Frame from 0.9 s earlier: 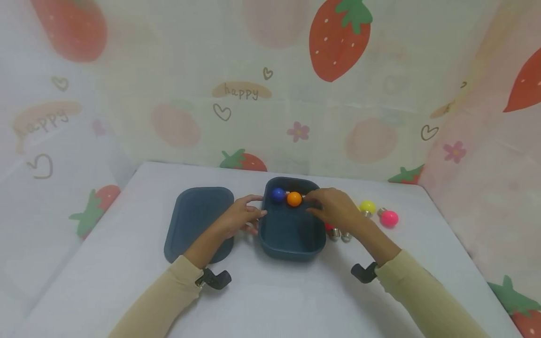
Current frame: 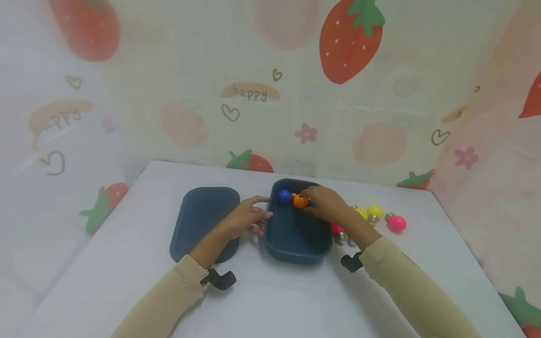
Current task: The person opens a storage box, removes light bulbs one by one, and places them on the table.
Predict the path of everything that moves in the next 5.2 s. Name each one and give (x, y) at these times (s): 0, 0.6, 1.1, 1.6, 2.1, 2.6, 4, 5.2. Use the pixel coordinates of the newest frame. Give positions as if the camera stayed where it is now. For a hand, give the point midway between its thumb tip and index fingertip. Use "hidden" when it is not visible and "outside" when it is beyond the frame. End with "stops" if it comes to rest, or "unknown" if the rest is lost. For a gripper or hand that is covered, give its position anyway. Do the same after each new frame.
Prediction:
orange light bulb: (300, 201) (300, 201) (300, 203) (299, 207) (298, 205) (303, 202) (348, 214) (374, 232)
right hand: (297, 202) (296, 201) (293, 201) (292, 204) (292, 203) (297, 202) (341, 212) (365, 225)

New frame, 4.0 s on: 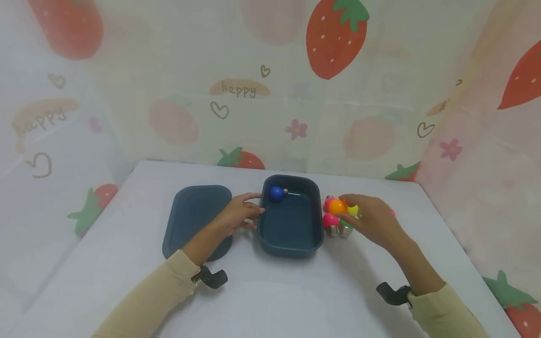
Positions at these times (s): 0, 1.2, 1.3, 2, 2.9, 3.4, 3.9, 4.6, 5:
orange light bulb: (338, 207) (363, 224) (363, 225) (363, 225) (359, 225) stops
right hand: (332, 206) (356, 218) (356, 219) (357, 219) (355, 218) (360, 206) (342, 194) (312, 188) (302, 188)

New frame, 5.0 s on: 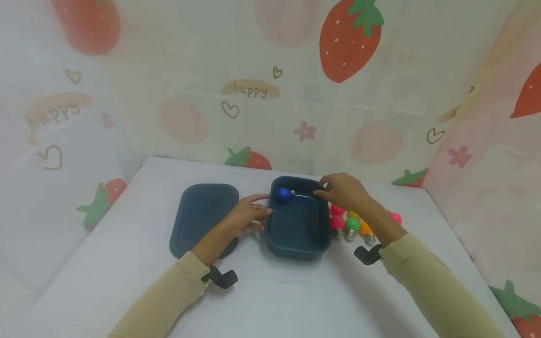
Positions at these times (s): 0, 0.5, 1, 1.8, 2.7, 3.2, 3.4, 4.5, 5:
blue light bulb: (284, 195) (284, 195) (284, 195) (284, 195) (286, 197) (284, 196) (284, 192) (295, 187) (306, 189)
right hand: (310, 189) (298, 188) (288, 187) (280, 191) (280, 195) (279, 196) (280, 193) (289, 188) (300, 189)

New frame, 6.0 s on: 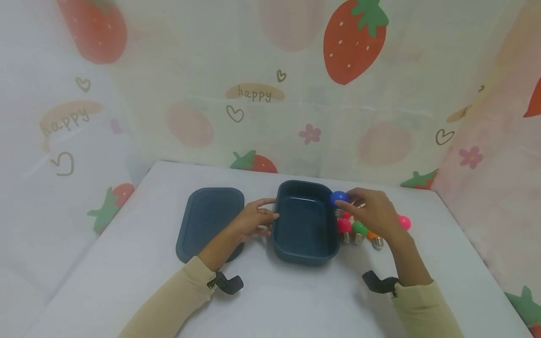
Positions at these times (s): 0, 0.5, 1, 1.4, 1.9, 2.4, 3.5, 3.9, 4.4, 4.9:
blue light bulb: (340, 200) (360, 204) (373, 210) (383, 215) (391, 223) (393, 227) (394, 233) stops
right hand: (333, 199) (351, 203) (365, 209) (375, 212) (381, 221) (383, 225) (384, 230) stops

